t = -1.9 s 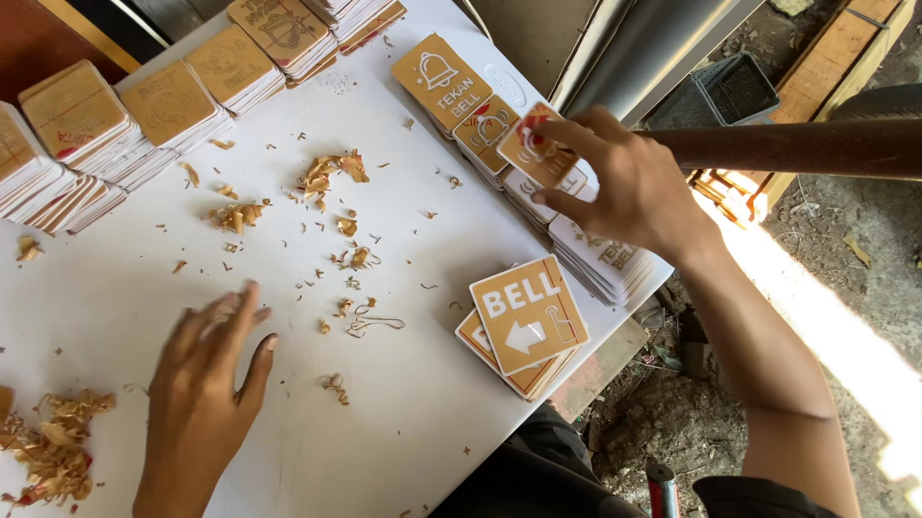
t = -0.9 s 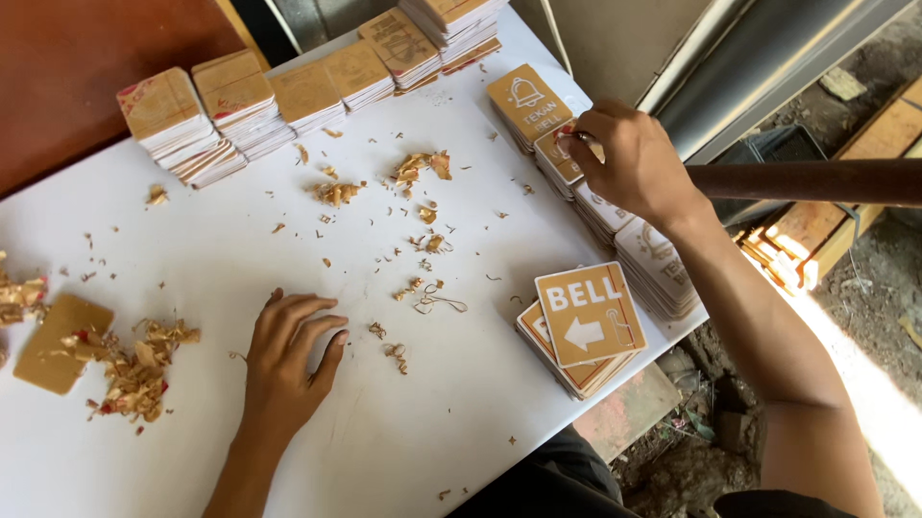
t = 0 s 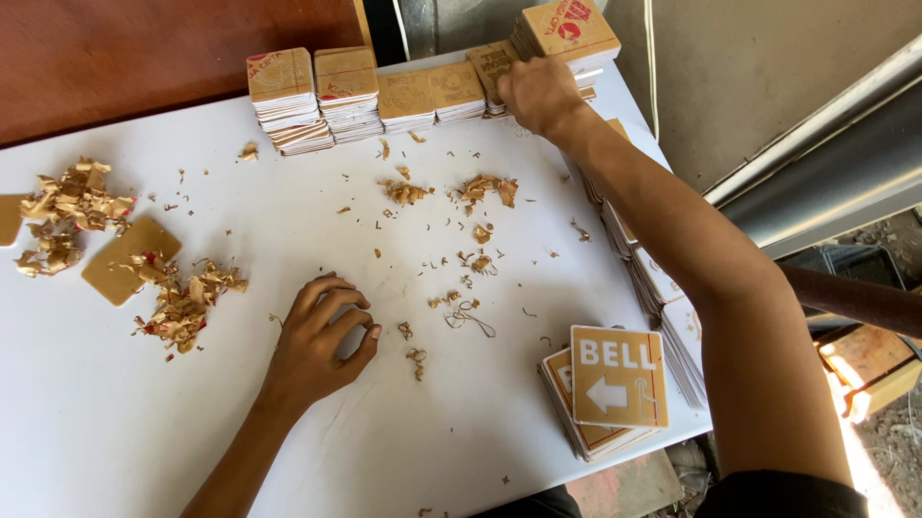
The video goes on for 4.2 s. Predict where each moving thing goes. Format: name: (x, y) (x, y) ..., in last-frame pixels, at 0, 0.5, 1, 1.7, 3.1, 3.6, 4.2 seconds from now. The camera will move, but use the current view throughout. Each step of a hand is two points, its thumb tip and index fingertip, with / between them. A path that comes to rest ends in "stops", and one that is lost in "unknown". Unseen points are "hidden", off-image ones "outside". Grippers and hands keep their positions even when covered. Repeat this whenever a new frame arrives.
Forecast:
paper-covered TEKAN BELL sign: (496, 68) (501, 27) (435, 339) (389, 255) (391, 217) (396, 224) (413, 221)
large BELL sign with arrow: (618, 377) (618, 377) (618, 377) (618, 377) (602, 361) (596, 372) (609, 366)
small metal picking tool: (519, 166) (504, 217) (484, 285) (471, 230) hidden (622, 370) (480, 230)
left hand: (374, 321)/(369, 324) (369, 322)/(364, 327) (458, 344)/(464, 310) (352, 228)/(390, 220) (352, 215)/(386, 184) (365, 219)/(419, 200) (381, 216)/(407, 188)
right hand: (511, 92)/(518, 93) (553, 32)/(546, 38) (476, 301)/(420, 300) (474, 251)/(444, 177) (547, 382)/(621, 362) (559, 404)/(612, 361) (486, 239)/(475, 229)

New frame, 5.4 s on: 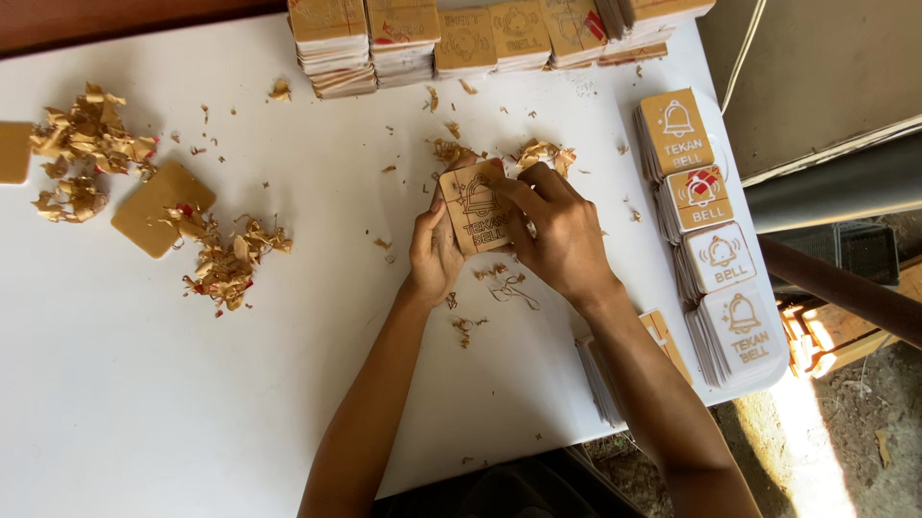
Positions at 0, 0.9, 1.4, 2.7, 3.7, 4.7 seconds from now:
paper-covered TEKAN BELL sign: (478, 207) (475, 204) (469, 200) (476, 205) (457, 191) (459, 193)
left hand: (438, 200)/(450, 158) (461, 202)/(465, 149) (471, 233)/(475, 163) (439, 198)/(444, 158) (419, 201)/(433, 152) (425, 192)/(434, 153)
right hand: (511, 203)/(494, 186) (500, 215)/(483, 202) (489, 213)/(474, 200) (526, 196)/(495, 152) (488, 223)/(469, 216) (484, 217)/(466, 198)

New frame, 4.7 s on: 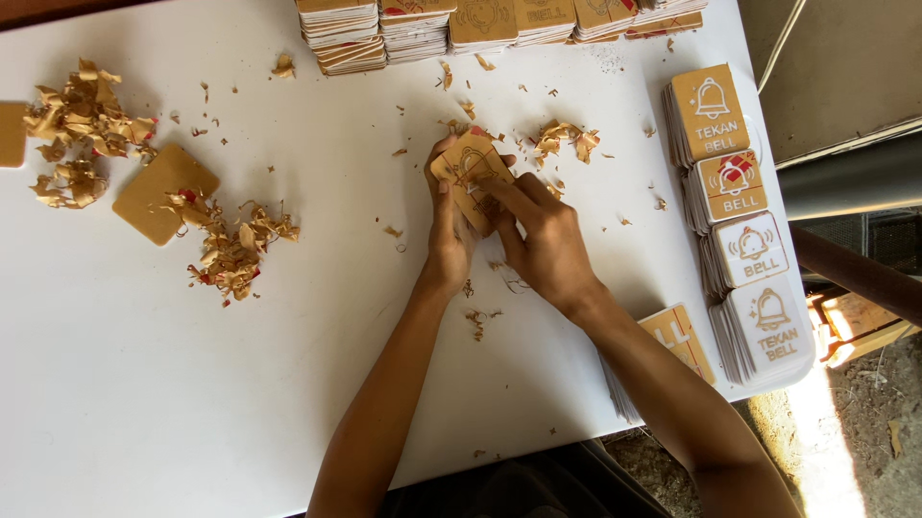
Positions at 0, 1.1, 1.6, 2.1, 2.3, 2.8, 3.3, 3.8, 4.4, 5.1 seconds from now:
paper-covered TEKAN BELL sign: (475, 180) (506, 201) (474, 187) (464, 178) stops
small metal picking tool: hidden hidden (540, 174) (531, 210) (581, 176) hidden hidden hidden hidden hidden
left hand: (439, 179)/(449, 136) (468, 202)/(506, 155) (424, 178)/(452, 137) (411, 176)/(434, 132) (410, 180)/(433, 133) (419, 186)/(445, 134) (424, 191)/(443, 139) (421, 189)/(438, 139) (437, 200)/(443, 144) (437, 201)/(436, 143)
right hand: (502, 206)/(483, 186) (530, 180)/(529, 165) (537, 183)/(537, 174) (521, 209)/(520, 204) (565, 171)/(566, 171) (523, 190)/(507, 177) (511, 200)/(495, 193) (512, 202)/(495, 192) (506, 201)/(492, 193) (501, 200)/(487, 189)

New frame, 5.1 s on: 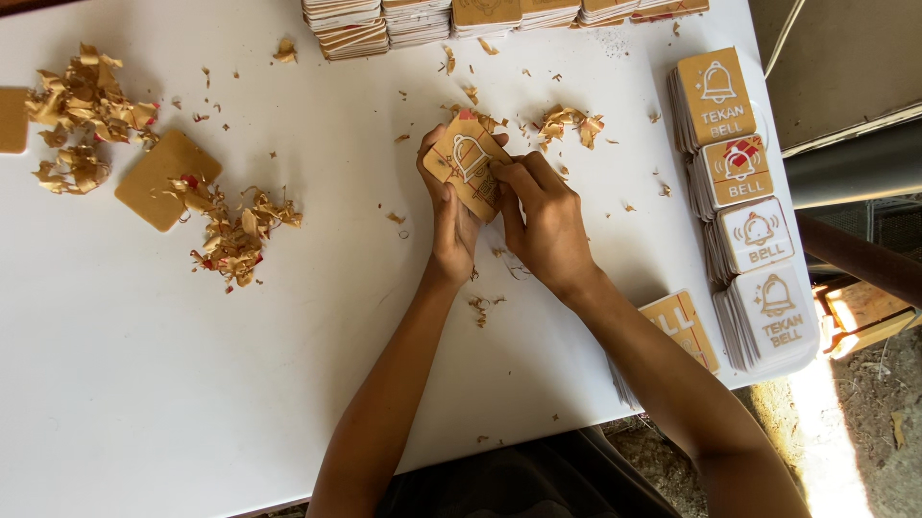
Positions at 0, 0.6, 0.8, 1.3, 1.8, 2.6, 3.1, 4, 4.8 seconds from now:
paper-covered TEKAN BELL sign: (470, 167) (473, 162) (464, 160) (477, 170) (487, 171) (487, 169) (496, 166) (508, 171) (503, 172)
small metal picking tool: hidden hidden (538, 200) (530, 191) hidden hidden (514, 185) (512, 189) (516, 196)
left hand: (441, 183)/(439, 125) (438, 167)/(442, 121) (421, 168)/(427, 120) (426, 161)/(437, 114) (432, 170)/(469, 122) (431, 174)/(469, 121) (440, 179)/(486, 122) (459, 184)/(506, 127) (456, 179)/(495, 124)
right hand: (504, 184)/(491, 172) (505, 184)/(484, 164) (524, 178)/(500, 149) (518, 176)/(505, 155) (498, 187)/(481, 178) (504, 190)/(483, 175) (489, 189)/(490, 167) (497, 187)/(503, 175) (504, 195)/(505, 179)

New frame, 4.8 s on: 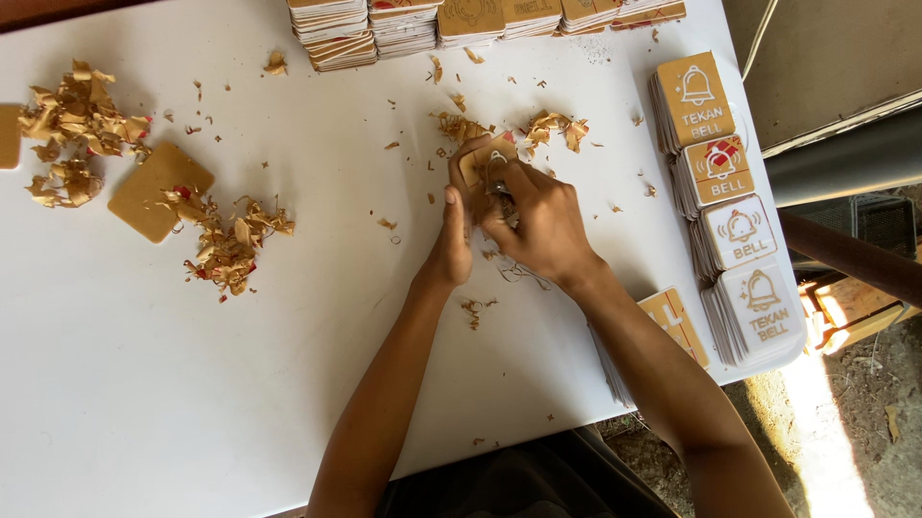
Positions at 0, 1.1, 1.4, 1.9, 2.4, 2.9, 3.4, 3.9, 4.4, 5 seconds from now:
left hand: (445, 184)/(482, 130) (433, 185)/(469, 139) (440, 194)/(469, 130) (428, 183)/(465, 127) (424, 187)/(471, 133) (423, 187)/(474, 132) (430, 188)/(476, 133) (446, 200)/(486, 139) (438, 195)/(477, 134) (436, 190)/(475, 133)
right hand: (493, 199)/(493, 184) (489, 194)/(477, 190) (486, 195)/(475, 188) (483, 193)/(465, 178) (492, 185)/(481, 173) (490, 194)/(476, 181) (498, 186)/(485, 175) (495, 190)/(481, 180) stops

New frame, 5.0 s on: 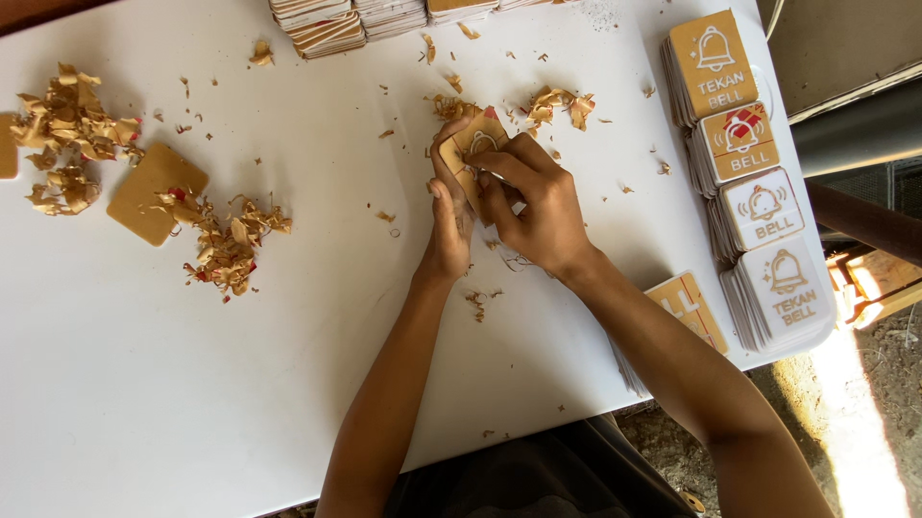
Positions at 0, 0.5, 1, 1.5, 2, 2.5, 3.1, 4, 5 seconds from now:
paper-covered TEKAN BELL sign: (480, 160) (497, 160) (470, 182) (473, 175) (486, 165) (495, 191) (492, 186) (447, 152) (440, 149)
small metal picking tool: (503, 181) (511, 180) (534, 155) (529, 160) (540, 148) (553, 155) (538, 157) hidden hidden
left hand: (426, 183)/(467, 118) (469, 207)/(498, 122) (425, 169)/(471, 134) (455, 165)/(468, 126) (513, 197)/(477, 121) (485, 224)/(497, 134) (464, 205)/(480, 126) (412, 158)/(398, 112) (390, 152)/(405, 112)
right hand: (486, 179)/(470, 167) (491, 168)/(489, 157) (509, 160)/(515, 135) (501, 168)/(508, 141) (519, 162)/(522, 120) (524, 138)/(532, 143) (476, 191)/(523, 140) (482, 191)/(465, 187) (477, 194)/(459, 193)

